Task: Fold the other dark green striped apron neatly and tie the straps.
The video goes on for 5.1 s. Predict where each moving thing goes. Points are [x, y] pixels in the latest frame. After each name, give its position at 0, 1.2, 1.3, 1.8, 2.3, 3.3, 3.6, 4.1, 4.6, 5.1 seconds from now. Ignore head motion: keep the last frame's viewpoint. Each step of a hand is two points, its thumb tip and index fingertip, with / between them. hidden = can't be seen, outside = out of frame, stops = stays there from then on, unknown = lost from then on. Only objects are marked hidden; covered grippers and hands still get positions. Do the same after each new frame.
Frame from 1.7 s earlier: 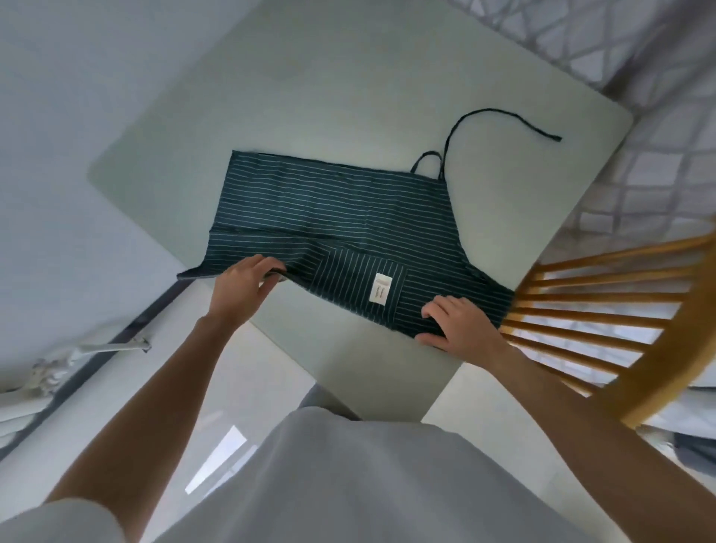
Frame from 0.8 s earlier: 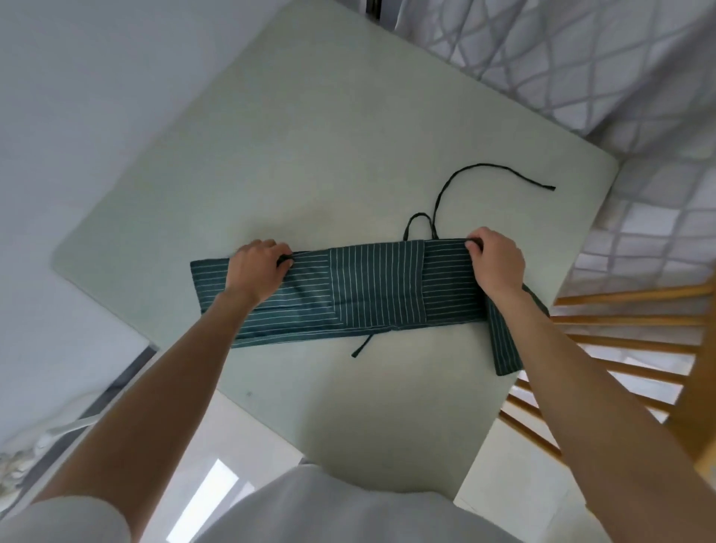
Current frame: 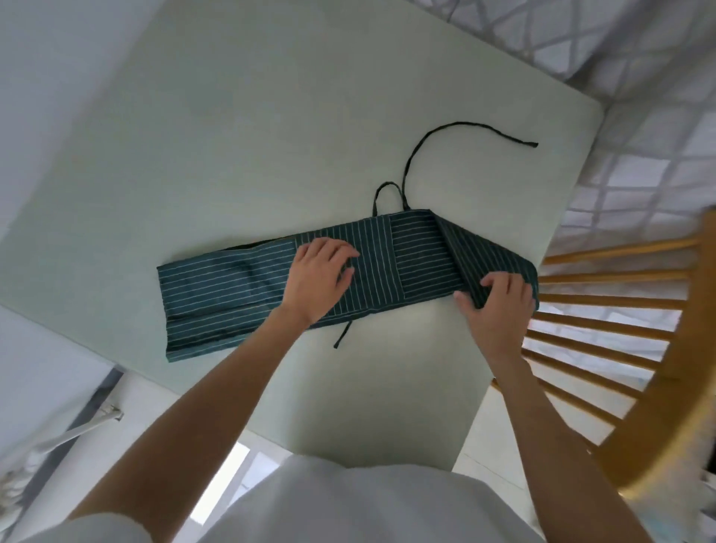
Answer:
dark green striped apron: [358, 269] [320, 262] [320, 265] [322, 260] [316, 268] [403, 264] [406, 263] [430, 269] [436, 267] [448, 262]
left hand: [351, 267]/[354, 251] [378, 291]/[373, 246] [382, 291]/[376, 249] [223, 299]/[216, 283] [155, 306]/[99, 289] [435, 310]/[446, 288] [347, 311]/[294, 272] [334, 315]/[348, 287] [341, 324]/[365, 293] [341, 267]/[356, 248]
right hand: [461, 295]/[488, 287] [514, 244]/[517, 220] [514, 251]/[526, 226] [287, 299]/[283, 279] [274, 309]/[281, 271] [491, 280]/[492, 268] [440, 265]/[465, 254] [512, 270]/[527, 264] [532, 262]/[538, 254] [441, 313]/[437, 297]

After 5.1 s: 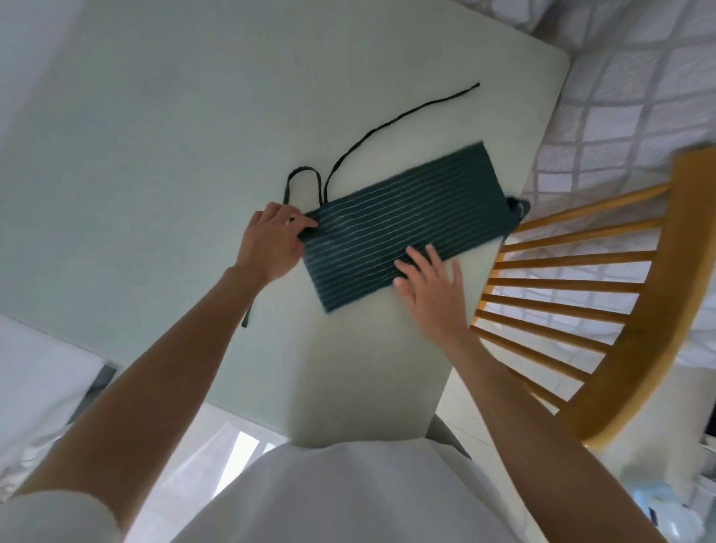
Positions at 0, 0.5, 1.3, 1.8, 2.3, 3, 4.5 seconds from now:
dark green striped apron: [405, 224] [398, 228] [418, 197] [419, 193] [416, 185] [405, 195] [376, 247]
left hand: [296, 237]/[311, 217] [335, 319]/[346, 310] [381, 136]/[384, 134] [409, 187]/[410, 179] [380, 245]/[383, 180] [373, 156]/[354, 153] [367, 272]/[352, 238]
right hand: [401, 277]/[400, 262] [451, 275]/[430, 246] [461, 226]/[462, 229] [441, 237]/[452, 217] [458, 205]/[451, 198] [440, 192]/[446, 203] [393, 268]/[391, 225]

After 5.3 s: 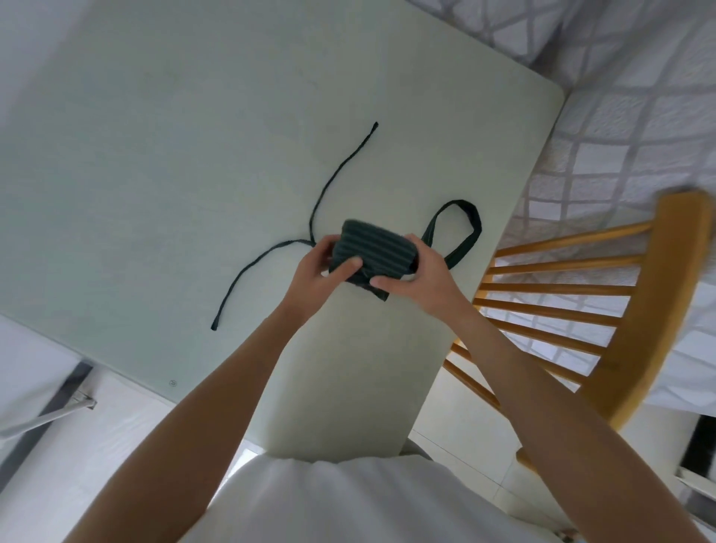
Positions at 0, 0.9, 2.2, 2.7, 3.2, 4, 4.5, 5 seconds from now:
dark green striped apron: [374, 255] [394, 289] [364, 307] [336, 245] [349, 246] [354, 242] [353, 247] [347, 261]
left hand: [357, 261]/[355, 246] [339, 324]/[331, 323] [327, 280]/[321, 285] [314, 253]/[319, 239] [308, 269]/[312, 266] [306, 259]/[307, 258] [334, 271]/[334, 264] [316, 266]/[325, 258]
right hand: [371, 280]/[385, 248] [405, 289]/[401, 258] [360, 308]/[375, 283] [325, 250]/[350, 247] [351, 258]/[350, 253] [322, 261]/[324, 262] [343, 268]/[332, 269] [337, 259]/[328, 261]

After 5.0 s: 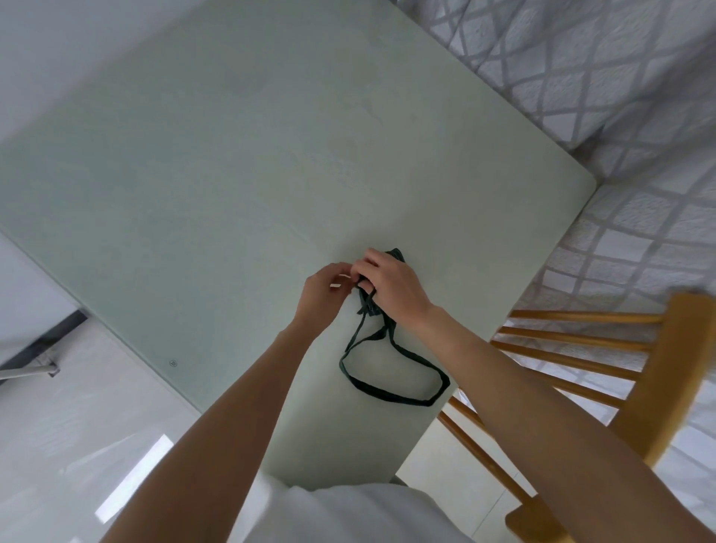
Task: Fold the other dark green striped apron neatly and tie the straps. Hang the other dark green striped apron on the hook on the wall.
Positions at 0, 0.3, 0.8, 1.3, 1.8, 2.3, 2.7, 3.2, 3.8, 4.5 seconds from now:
dark green striped apron: [380, 282] [379, 283] [374, 284] [377, 284] [385, 310] [308, 436] outside hidden hidden hidden
left hand: [347, 281]/[358, 275] [351, 277]/[349, 274] [325, 290]/[322, 293] [345, 308]/[350, 300] [369, 417]/[368, 393] [214, 336]/[196, 317] unknown
right hand: [368, 278]/[361, 279] [365, 284]/[359, 282] [381, 280]/[384, 268] [441, 340]/[442, 322] [417, 401]/[416, 396] [285, 315]/[286, 281] unknown

